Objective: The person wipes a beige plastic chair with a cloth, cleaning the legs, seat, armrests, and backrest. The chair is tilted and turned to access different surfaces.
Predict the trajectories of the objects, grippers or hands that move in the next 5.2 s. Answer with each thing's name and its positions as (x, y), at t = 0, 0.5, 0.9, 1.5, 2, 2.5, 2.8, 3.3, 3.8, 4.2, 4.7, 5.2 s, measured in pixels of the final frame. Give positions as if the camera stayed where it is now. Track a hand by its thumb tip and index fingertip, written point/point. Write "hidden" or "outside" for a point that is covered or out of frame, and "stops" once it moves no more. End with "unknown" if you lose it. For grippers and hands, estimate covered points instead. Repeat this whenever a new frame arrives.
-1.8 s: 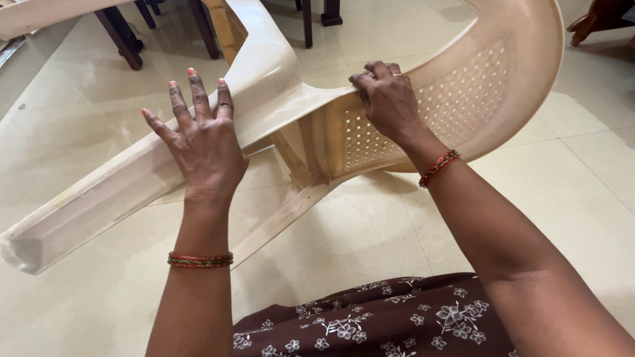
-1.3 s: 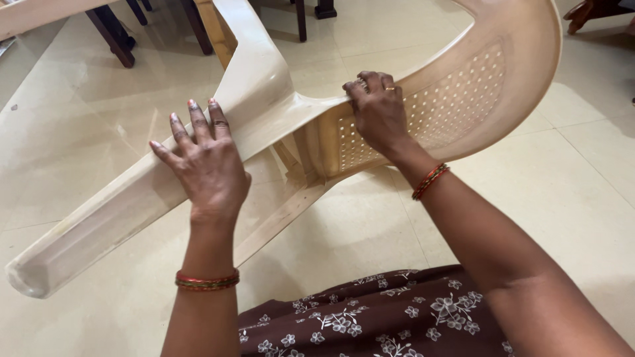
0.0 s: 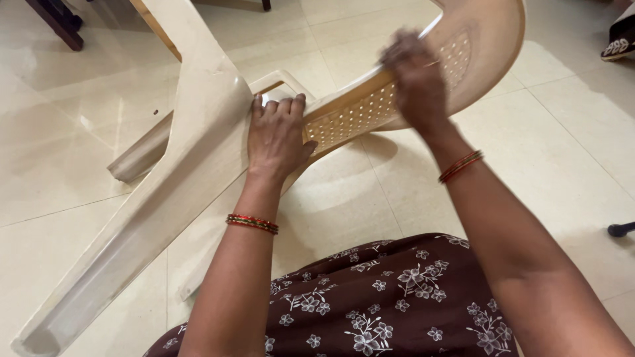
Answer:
beige plastic chair: (243, 124) (248, 122) (247, 121) (248, 125) (247, 126) (250, 125) (250, 124) (251, 121) (278, 127) (288, 128) (290, 128) (297, 126)
small brown cloth: (399, 50) (391, 89) (393, 78) (399, 95) (339, 122) (320, 142) (370, 109) (338, 121) (401, 82) (440, 105) (430, 113) (455, 99)
left hand: (314, 145)/(300, 96) (317, 115)/(304, 105) (312, 115)/(305, 104) (314, 118)/(306, 110) (313, 120)/(303, 114) (313, 120)/(307, 111) (313, 118)/(308, 103) (314, 115)/(311, 101) (366, 115)/(362, 77) (391, 102)/(399, 67) (387, 102)/(403, 77) (388, 102)/(402, 79)
right hand: (399, 66)/(381, 50) (393, 99)/(387, 89) (383, 81)/(411, 54) (396, 108)/(403, 80) (345, 138)/(328, 122) (321, 157)/(311, 142) (371, 123)/(360, 111) (346, 134)/(332, 124) (397, 104)/(394, 87) (438, 99)/(454, 85) (437, 110)/(455, 97) (450, 104)/(468, 90)

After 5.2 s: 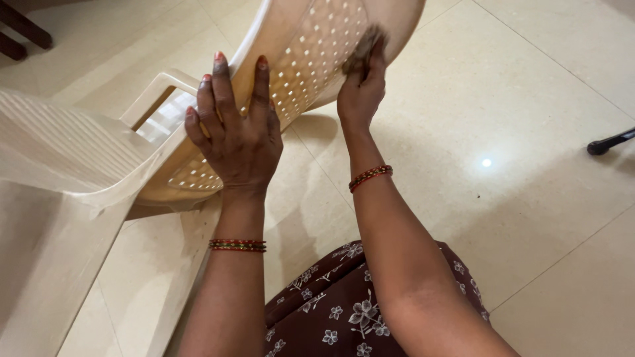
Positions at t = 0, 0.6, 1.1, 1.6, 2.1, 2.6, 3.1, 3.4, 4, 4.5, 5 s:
beige plastic chair: (114, 200) (131, 201) (132, 198) (129, 204) (119, 199) (116, 197) (117, 196) (114, 194) (122, 195) (121, 189) (98, 199)
small brown cloth: (363, 50) (384, 44) (384, 47) (360, 75) (343, 50) (321, 38) (320, 29) (271, 68) (290, 63) (263, 131) (229, 128)
left hand: (256, 100)/(257, 62) (266, 107)/(264, 69) (272, 108)/(265, 67) (269, 106)/(264, 68) (265, 102)/(254, 62) (247, 111)/(243, 56) (241, 127)/(237, 58) (246, 118)/(233, 57) (246, 132)/(237, 61) (225, 140)/(223, 78) (172, 202)/(151, 161)
right hand: (359, 58)/(376, 31) (374, 58)/(394, 35) (366, 62)/(391, 40) (360, 77)/(362, 68) (332, 77)/(351, 47) (298, 76)/(316, 30) (309, 49)/(324, 13) (259, 102)/(254, 68) (270, 97)/(287, 54) (256, 149)/(244, 136) (227, 166)/(210, 138)

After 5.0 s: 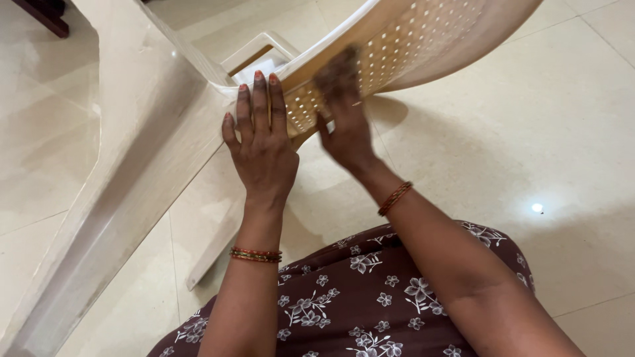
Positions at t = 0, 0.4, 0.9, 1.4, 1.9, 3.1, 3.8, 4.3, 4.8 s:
beige plastic chair: (220, 101) (217, 103) (219, 104) (237, 104) (231, 108) (227, 96) (232, 107) (234, 102) (231, 107)
small brown cloth: (337, 69) (323, 87) (304, 112) (396, 51) (336, 93) (325, 85) (388, 21) (376, 24) outside
left hand: (271, 124)/(270, 79) (260, 132)/(270, 80) (271, 131)/(268, 81) (296, 163)/(299, 119) (291, 158)/(288, 114) (311, 153)/(307, 112) (320, 137)/(315, 91) (305, 85)/(302, 33) (323, 85)/(319, 33)
right hand: (321, 107)/(321, 73) (332, 112)/(310, 96) (312, 134)/(292, 124) (383, 78)/(382, 47) (351, 108)/(331, 105) (343, 107)/(329, 94) (380, 60)/(381, 24) (375, 63)/(362, 20) (417, 16)/outside

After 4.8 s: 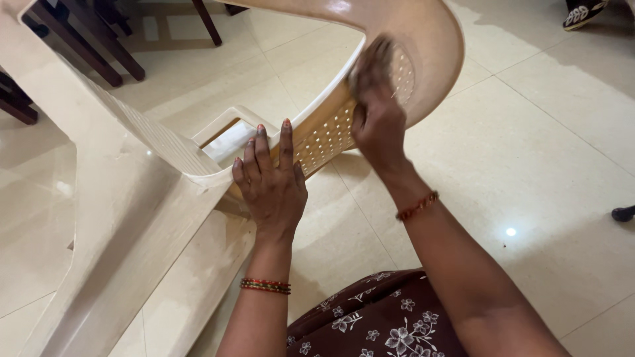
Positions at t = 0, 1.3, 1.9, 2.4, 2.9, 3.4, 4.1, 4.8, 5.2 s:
beige plastic chair: (210, 188) (198, 200) (217, 201) (206, 212) (204, 206) (204, 207) (209, 205) (218, 208) (168, 208)
small brown cloth: (369, 67) (356, 18) outside outside outside outside (262, 0) (262, 3) outside
left hand: (293, 161)/(285, 122) (285, 170)/(258, 115) (195, 136)/(152, 92) (190, 139)/(132, 74) (195, 137)/(115, 69) (199, 142)/(116, 72) (194, 140)/(116, 73) (233, 136)/(193, 66) (268, 79)/outside
right hand: (364, 105)/(354, 75) (360, 42)/(344, 20) outside outside (193, 5)/outside outside (275, 33)/(260, 12) (272, 36)/(262, 18) (330, 32)/outside

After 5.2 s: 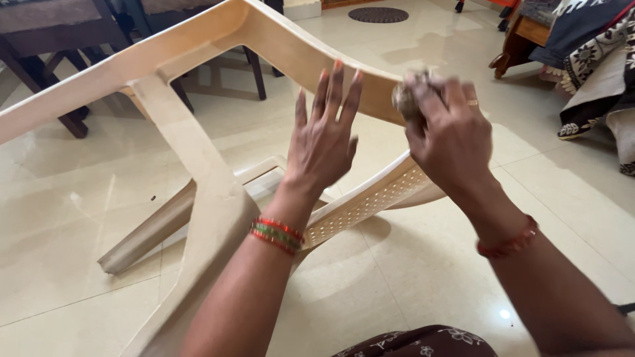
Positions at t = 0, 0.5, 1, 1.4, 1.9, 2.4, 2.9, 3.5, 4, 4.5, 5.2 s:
beige plastic chair: (253, 228) (264, 220) (282, 220) (298, 215) (309, 214) (336, 212) (340, 214) (346, 210) (339, 209) (344, 213) (347, 201)
small brown cloth: (412, 94) (436, 87) (437, 122) (451, 143) (438, 130) (455, 176) (447, 190) (471, 172) (467, 173) (464, 174) (449, 178)
left hand: (350, 139)/(355, 73) (360, 109)/(374, 49) (370, 113)/(400, 61) (404, 112)/(403, 68) (416, 117)/(444, 85) (444, 128)/(468, 106) (457, 138)/(489, 120) (467, 141)/(487, 122) (464, 141)/(486, 120) (472, 149)/(484, 127) (428, 115)/(451, 93)
right hand: (411, 116)/(415, 88) (438, 104)/(442, 78) (440, 136)/(438, 121) (444, 155)/(447, 139) (433, 153)/(445, 132) (451, 180)/(461, 169) (442, 186)/(445, 184) (456, 172)/(468, 169) (443, 165)/(462, 157) (449, 170)/(451, 169) (449, 175)/(448, 170)

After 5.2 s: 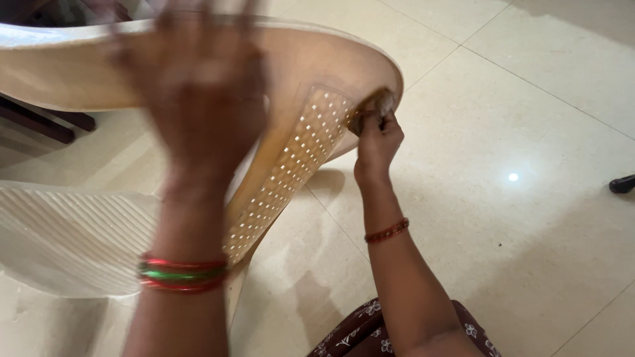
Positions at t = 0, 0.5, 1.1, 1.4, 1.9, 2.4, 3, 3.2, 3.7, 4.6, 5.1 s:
beige plastic chair: (134, 296) (101, 294) (84, 334) (61, 353) (59, 343) (54, 354) outside outside outside (109, 338) (96, 346)
small brown cloth: (369, 111) (351, 90) (274, 51) (275, 67) (238, 55) (271, 86) (163, 16) (235, 17) (372, 62) (246, 46) (136, 37)
left hand: (241, 68)/(251, 15) (198, 65)/(175, 2) (212, 48)/outside (182, 48)/outside (154, 75)/(160, 4) (151, 88)/(154, 6) (149, 88)/(132, 7) (140, 89)/(131, 4) (142, 91)/(129, 5) (24, 120)/outside (39, 140)/outside
right hand: (367, 108)/(366, 99) (344, 112)/(351, 81) (255, 106)/(259, 61) (281, 96)/(273, 62) (250, 92)/(238, 62) (278, 111)/(264, 81) (179, 60)/(151, 3) (239, 45)/(218, 2) (360, 62)/(359, 35) (251, 64)/(237, 26) (153, 59)/(122, 25)

